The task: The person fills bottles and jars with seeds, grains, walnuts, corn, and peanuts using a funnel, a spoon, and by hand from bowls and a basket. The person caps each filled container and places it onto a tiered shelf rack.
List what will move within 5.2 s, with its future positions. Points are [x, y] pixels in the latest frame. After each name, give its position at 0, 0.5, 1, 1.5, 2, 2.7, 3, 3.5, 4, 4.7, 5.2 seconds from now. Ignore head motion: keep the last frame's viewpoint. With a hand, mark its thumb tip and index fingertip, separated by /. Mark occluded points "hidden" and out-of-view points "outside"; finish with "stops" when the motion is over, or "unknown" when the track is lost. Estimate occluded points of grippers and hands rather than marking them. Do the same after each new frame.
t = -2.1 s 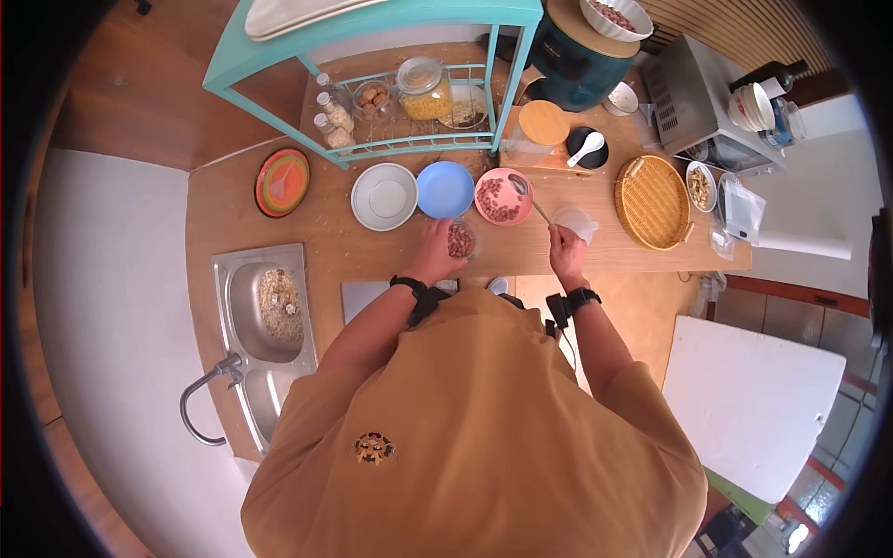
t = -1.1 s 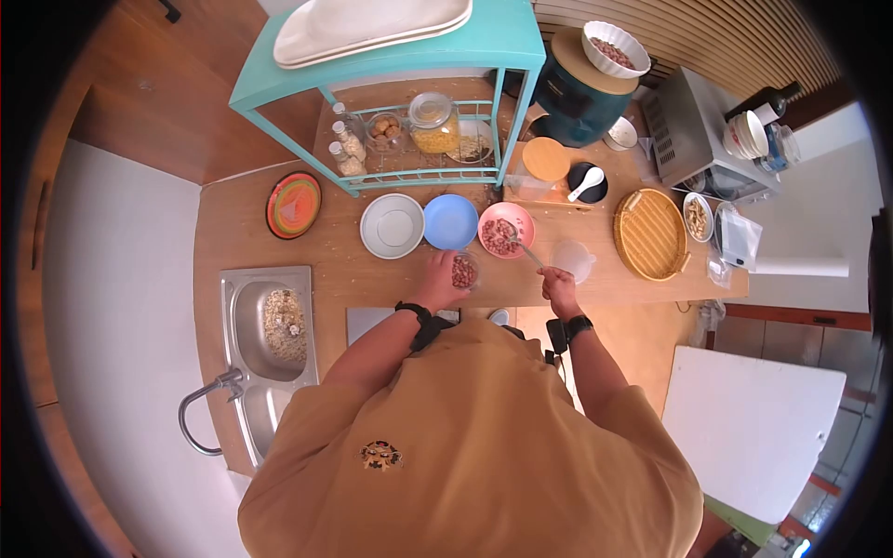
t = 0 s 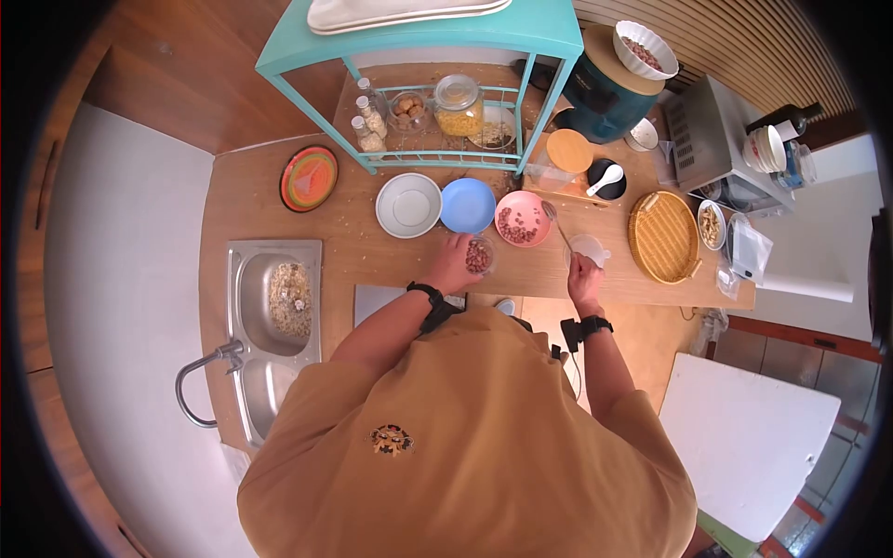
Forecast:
long metal spoon: [560, 230] [529, 249] [550, 243] [517, 266] [556, 230] [536, 242] [540, 244] [510, 262] [542, 249] [546, 237] [507, 265]
right hand: [571, 257]/[571, 265] [546, 267]/[542, 275] [565, 262]/[559, 266] [542, 280]/[540, 283] [567, 251]/[566, 256] [550, 261]/[544, 266] [557, 264]/[551, 270] [537, 282]/[537, 284] [557, 267]/[557, 275] [563, 261]/[556, 265] [532, 282]/[532, 285]

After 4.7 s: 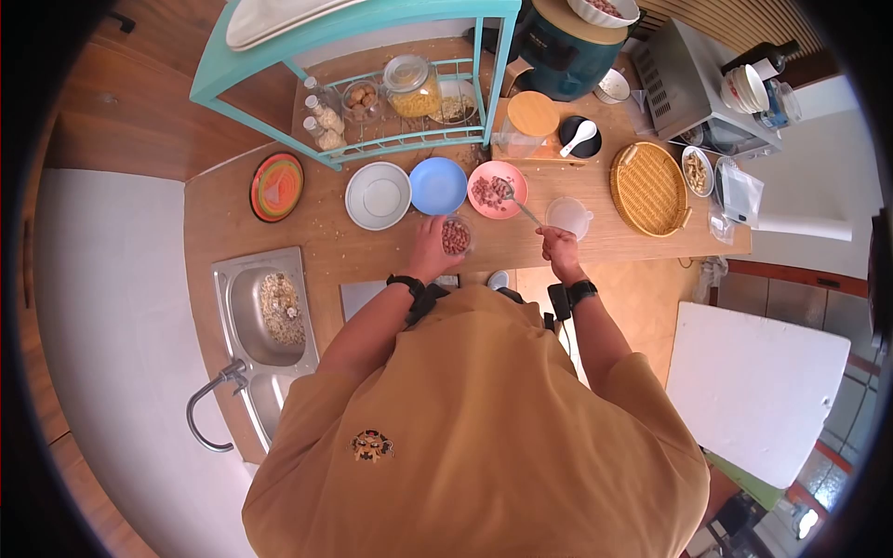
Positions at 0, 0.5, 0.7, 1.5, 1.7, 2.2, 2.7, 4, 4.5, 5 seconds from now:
long metal spoon: [522, 206] [483, 242] [498, 230] [509, 215] [516, 208] [487, 240] [537, 200] [492, 242] [530, 201] [506, 210]
right hand: [543, 228]/[537, 233] [513, 257]/[513, 259] [519, 249]/[521, 253] [525, 233]/[519, 237] [537, 232]/[531, 235] [516, 254]/[515, 257] [552, 222]/[551, 232] [521, 254]/[521, 258] [545, 222]/[543, 228] [527, 223]/[528, 226]

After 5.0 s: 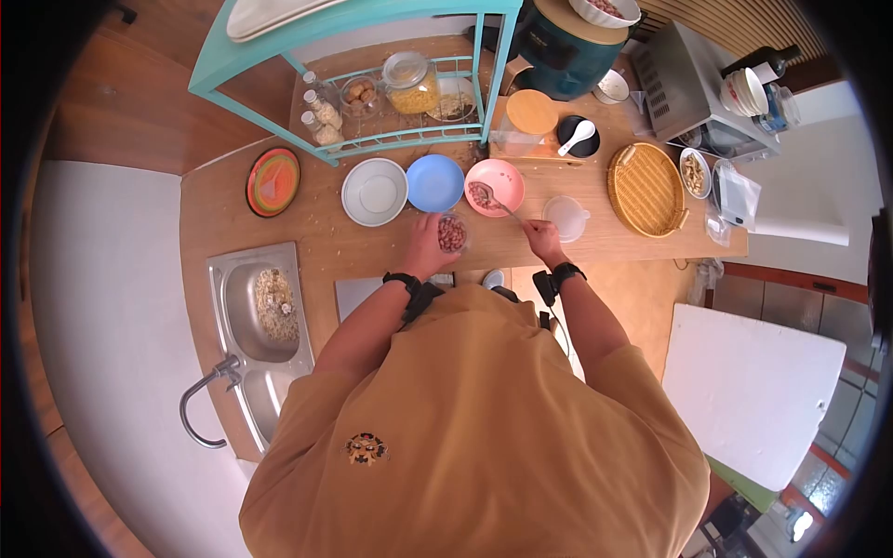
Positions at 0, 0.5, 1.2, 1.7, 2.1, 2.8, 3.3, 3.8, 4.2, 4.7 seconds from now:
long metal spoon: [502, 208] [511, 208] [515, 211] [509, 203] [498, 215] [491, 239] [527, 212] [501, 220] [511, 210] [487, 240]
right hand: [523, 222]/[525, 225] [535, 228]/[529, 234] [536, 235]/[538, 242] [525, 225]/[527, 231] [519, 234]/[514, 241] [519, 257]/[522, 265] [543, 232]/[543, 241] [519, 237]/[516, 243] [531, 232]/[526, 238] [516, 256]/[522, 262]

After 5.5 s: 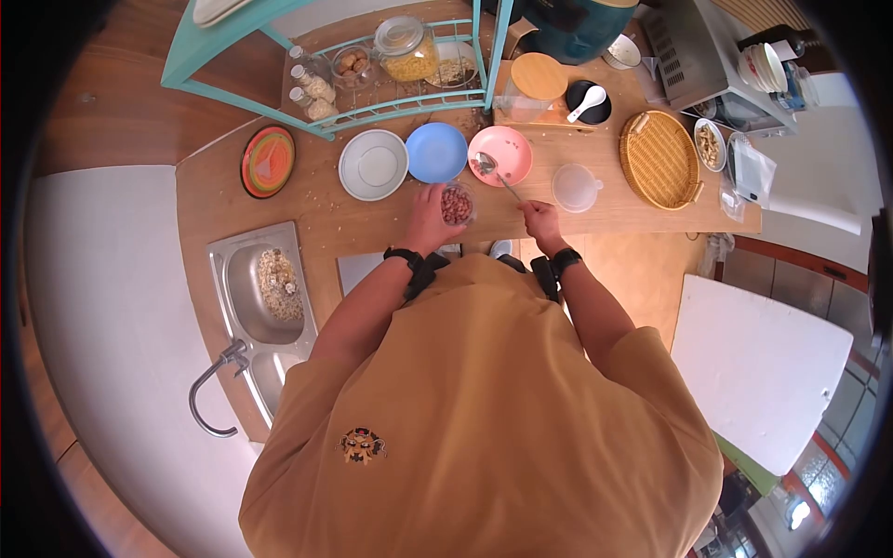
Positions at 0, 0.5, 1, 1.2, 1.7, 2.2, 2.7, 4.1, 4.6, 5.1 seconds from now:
long metal spoon: [505, 184] [505, 188] [504, 188] [504, 187] [513, 184] [498, 204] [530, 173] [508, 186] [511, 184] [494, 205]
right hand: [522, 203]/[520, 210] [524, 207]/[523, 212] [522, 206]/[516, 213] [525, 205]/[522, 212] [531, 205]/[526, 209] [531, 219]/[527, 221] [546, 193]/[548, 203] [529, 204]/[528, 208] [536, 205]/[530, 212] [527, 224]/[529, 227]

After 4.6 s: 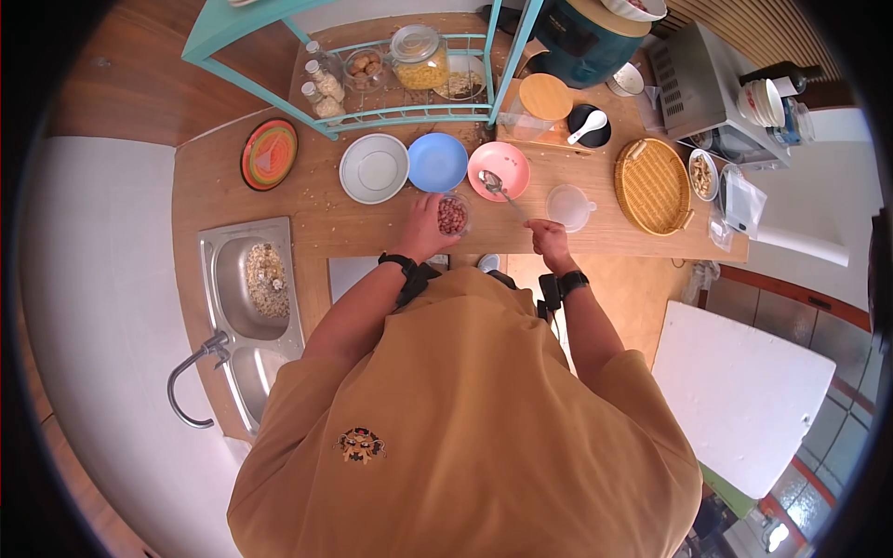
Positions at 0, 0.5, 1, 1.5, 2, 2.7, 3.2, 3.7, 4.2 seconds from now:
clear jar of peanuts: [452, 215] [453, 215] [453, 215] [453, 215] [453, 216] [454, 216] [451, 218] [429, 224] [446, 108]
long metal spoon: [508, 199] [491, 218] [533, 191] [512, 199] [511, 203] [495, 215] [496, 212] [519, 204] [519, 204]
right hand: [531, 222]/[524, 228] [522, 239]/[523, 242] [553, 202]/[556, 211] [537, 211]/[537, 217] [536, 216]/[533, 222] [528, 229]/[526, 235] [523, 232]/[522, 233] [537, 224]/[530, 227] [536, 221]/[530, 225]

